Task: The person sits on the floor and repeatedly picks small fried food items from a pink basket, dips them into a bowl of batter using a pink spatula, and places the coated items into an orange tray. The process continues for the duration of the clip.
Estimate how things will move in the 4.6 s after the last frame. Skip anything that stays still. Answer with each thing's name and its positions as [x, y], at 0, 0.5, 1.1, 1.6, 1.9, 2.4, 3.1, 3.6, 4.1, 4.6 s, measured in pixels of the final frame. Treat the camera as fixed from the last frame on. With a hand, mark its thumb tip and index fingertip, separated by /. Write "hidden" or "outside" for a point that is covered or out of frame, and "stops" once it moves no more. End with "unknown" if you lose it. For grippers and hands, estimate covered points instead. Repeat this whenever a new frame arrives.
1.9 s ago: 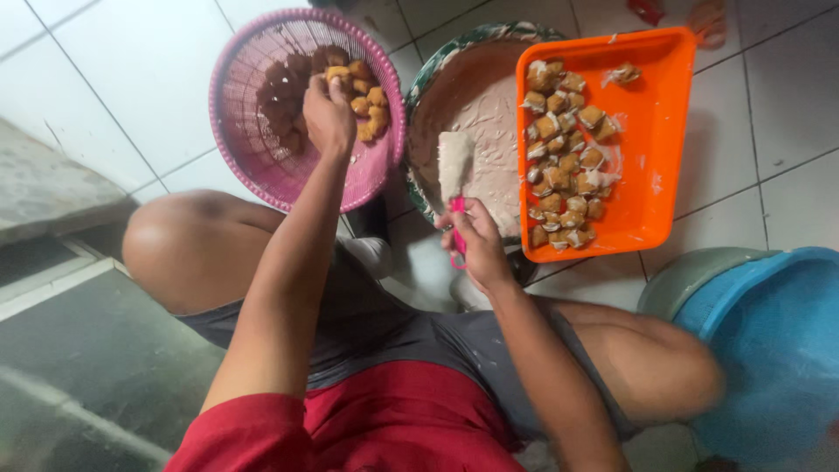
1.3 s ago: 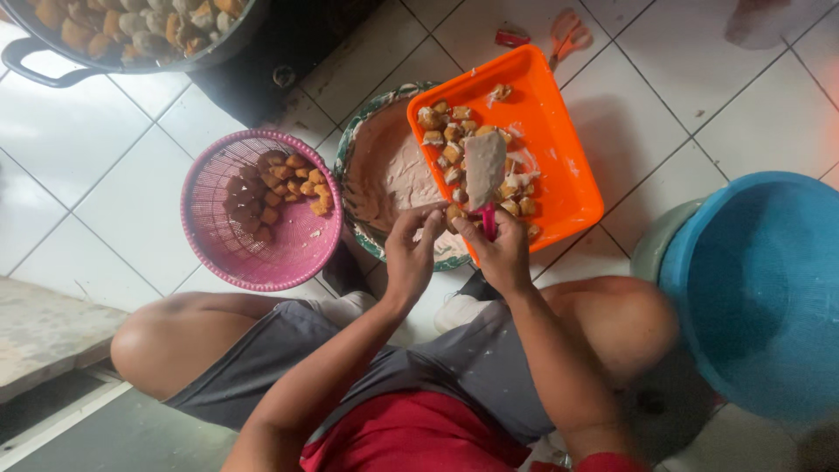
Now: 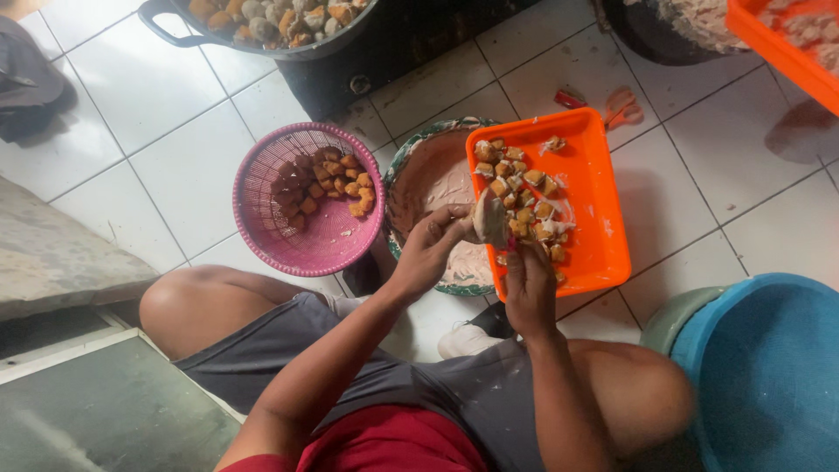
pink spatula: [498, 232] [499, 228] [478, 243] [498, 239] [464, 258] [587, 248] [436, 243] [418, 266] [458, 252] [460, 241]
fried tofu piece: [473, 228] [465, 214] [447, 185] [466, 210] [473, 208] [462, 230] hidden hidden hidden hidden
fried tofu piece: hidden hidden hidden hidden hidden hidden hidden hidden [317, 196] [441, 267]
left hand: [463, 222]/[479, 214] [468, 232]/[465, 206] [437, 191]/[447, 171] [475, 225]/[475, 198] [477, 225]/[476, 197] [471, 237]/[471, 210] [302, 192]/[292, 179] [344, 226]/[330, 210] [328, 202]/[319, 193] [425, 277]/[433, 246]
right hand: [513, 250]/[505, 243] [506, 251]/[515, 238] [493, 264]/[500, 251] [510, 265]/[495, 265] [483, 270]/[457, 280] [594, 271]/[554, 277] [450, 265]/[447, 254] [432, 274]/[428, 271] [458, 270]/[459, 272] [436, 274]/[440, 268]

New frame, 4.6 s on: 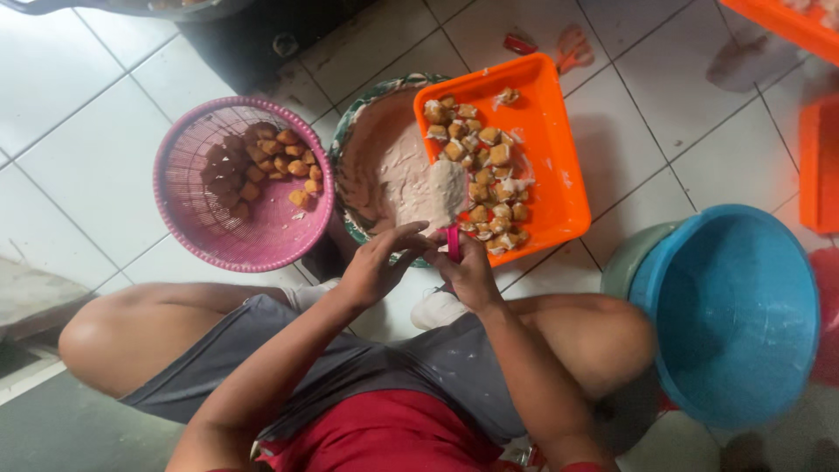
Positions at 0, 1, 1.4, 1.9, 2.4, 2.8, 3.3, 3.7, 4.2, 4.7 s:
pink spatula: [450, 214] [488, 211] [468, 212] [483, 211] [491, 215] [459, 231] [435, 238] [430, 258] [450, 255] [420, 241]
fried tofu piece: [433, 244] [439, 209] [449, 225] [453, 226] [419, 186] [432, 175] [434, 206] [439, 200] [470, 197] hidden
left hand: [417, 257]/[423, 224] [431, 213]/[433, 215] [443, 220]/[450, 203] [453, 247]/[448, 194] [434, 202]/[428, 175] [417, 190]/[436, 170] [438, 214]/[431, 191] [444, 210]/[440, 192] [469, 204]/[471, 180] [342, 233]/[324, 224]
right hand: [428, 252]/[431, 243] [476, 232]/[458, 237] [481, 233]/[470, 236] [496, 229]/[498, 230] [503, 234]/[505, 231] [475, 246]/[482, 240] [454, 252]/[437, 264] [435, 267]/[445, 269] [452, 265]/[455, 265] [436, 251]/[432, 245]

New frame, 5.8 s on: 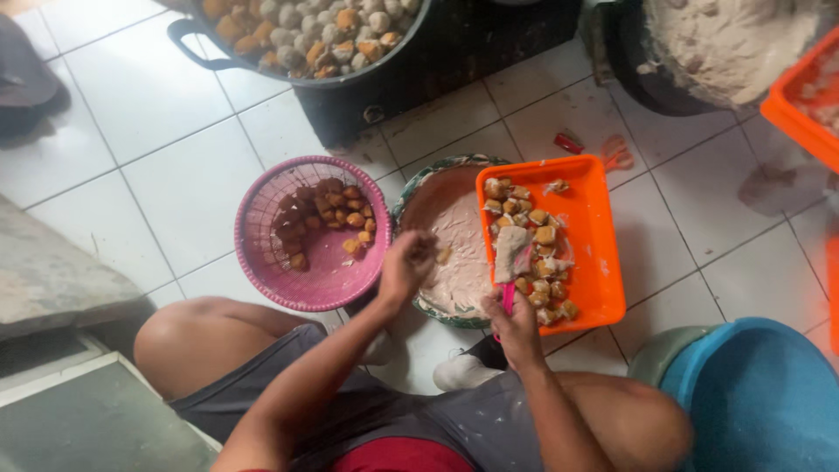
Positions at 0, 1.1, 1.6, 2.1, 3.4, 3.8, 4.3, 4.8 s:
pink spatula: [509, 271] [516, 281] [527, 283] [531, 289] [616, 300] [643, 316] [449, 291] [434, 288]
fried tofu piece: [442, 254] [504, 267] [512, 272] [491, 257] [482, 280] [546, 327] hidden hidden
left hand: [431, 256]/[430, 241] [494, 274]/[496, 265] [487, 280]/[500, 267] [495, 277]/[492, 257] [490, 289]/[484, 272] [552, 329]/[556, 295] [368, 247]/[360, 221] [298, 215]/[283, 194]
right hand: [488, 298]/[491, 297] [527, 305]/[510, 303] [536, 306]/[528, 296] [540, 309]/[543, 304] [609, 323]/[583, 314] [639, 337]/[610, 324] [471, 314]/[466, 300] [454, 301]/[446, 295]

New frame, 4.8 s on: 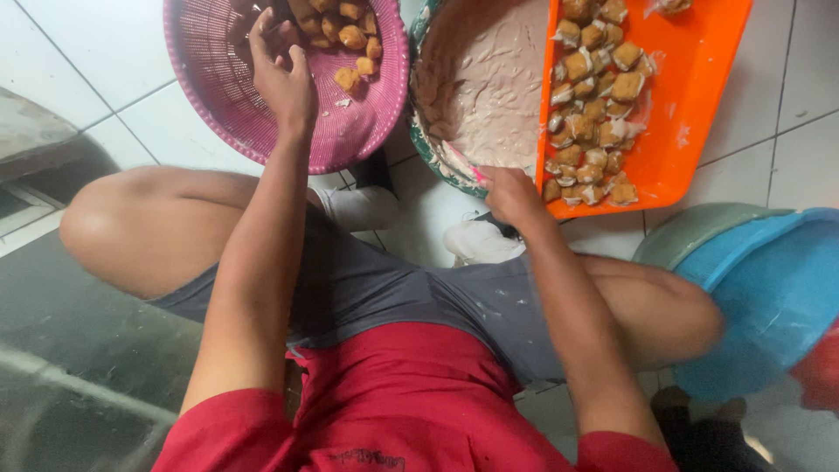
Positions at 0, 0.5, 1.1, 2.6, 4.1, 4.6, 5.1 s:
pink spatula: [468, 167] [487, 140] [526, 161] [545, 195] [595, 183] [551, 203] [694, 230]
fried tofu piece: hidden hidden [335, 63] [520, 158] [544, 147] [555, 190] [524, 190]
left hand: [293, 50]/[267, 13] [253, 30]/[234, 4] [353, 74]/[343, 52] [519, 151]/[514, 155] [543, 156]/[556, 132] [556, 203]/[567, 175] [531, 199]/[540, 174]
right hand: [490, 186]/[481, 177] [496, 171]/[481, 165] [525, 189]/[520, 191] [560, 214]/[521, 218] [589, 213]/[593, 207] [556, 230]/[535, 218] [680, 256]/[649, 241]

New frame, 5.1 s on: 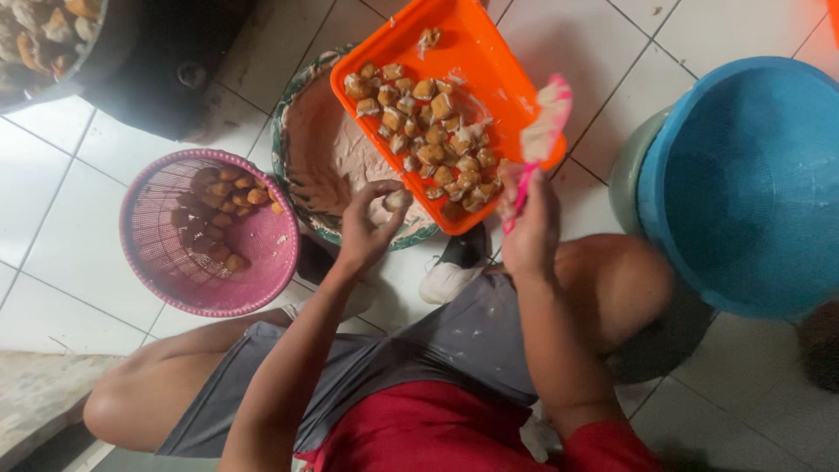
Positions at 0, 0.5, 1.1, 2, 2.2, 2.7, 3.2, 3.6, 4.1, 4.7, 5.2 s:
pink spatula: [537, 148] [566, 136] [377, 211] [389, 200] [391, 188] [408, 160] [438, 134] [449, 152] [448, 139] [442, 159] [392, 190]
fried tofu piece: [396, 201] [454, 188] hidden hidden hidden hidden hidden hidden hidden hidden hidden
fried tofu piece: hidden hidden hidden [255, 220] [242, 215] [311, 202] [416, 183] [388, 125] [406, 160] [355, 143] [345, 150]
left hand: [407, 204]/[399, 182] [466, 193]/[456, 155] [218, 239]/[201, 239] [265, 229]/[237, 221] [255, 216]/[239, 222] [379, 205]/[379, 200] [402, 182]/[412, 190] [380, 136]/[386, 143] [395, 183]/[393, 134] [377, 157]/[363, 132] [337, 165]/[336, 142]
right hand: [542, 175]/[514, 179] [573, 160]/[535, 168] [396, 221]/[389, 214] [401, 217]/[400, 217] [395, 206]/[396, 207] [388, 197]/[392, 194] [424, 170]/[420, 173] [466, 167]/[438, 185] [463, 160]/[464, 156] [454, 177]/[464, 163] [422, 205]/[431, 189]

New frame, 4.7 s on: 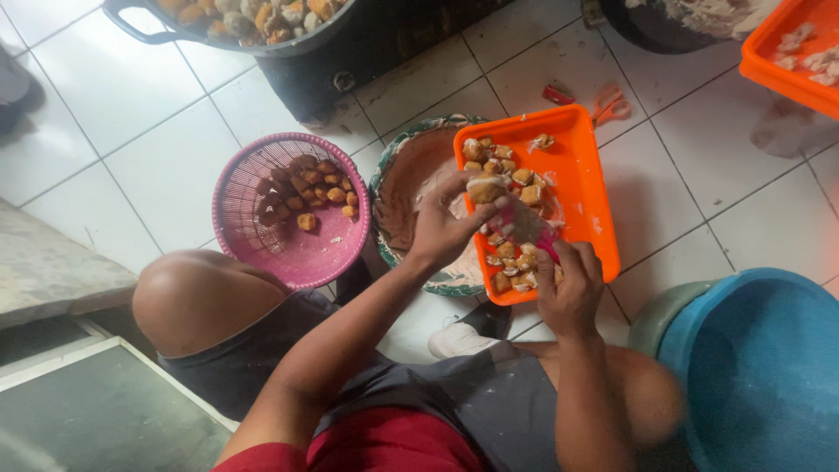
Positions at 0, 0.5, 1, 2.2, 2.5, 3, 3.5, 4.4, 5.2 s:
pink spatula: [536, 235] [492, 240] [487, 254] [470, 223] [402, 244] [406, 272] [479, 225] [527, 246] [526, 245]
fried tofu piece: hidden hidden hidden hidden hidden hidden [377, 194] [483, 238] [493, 251]
left hand: [500, 208]/[496, 186] [459, 203]/[472, 184] [499, 223]/[495, 191] [351, 173]/[349, 169] [270, 212]/[259, 209] [304, 233]/[294, 217] [381, 207]/[370, 200] [477, 241]/[477, 245] [489, 266]/[493, 217]
right hand: [542, 252]/[552, 245] [513, 262]/[524, 252] [515, 268]/[498, 271] [483, 245]/[478, 240] [417, 257]/[413, 251] [414, 281]/[411, 274] [466, 252]/[470, 254] [524, 269]/[506, 272] [532, 268]/[532, 264]

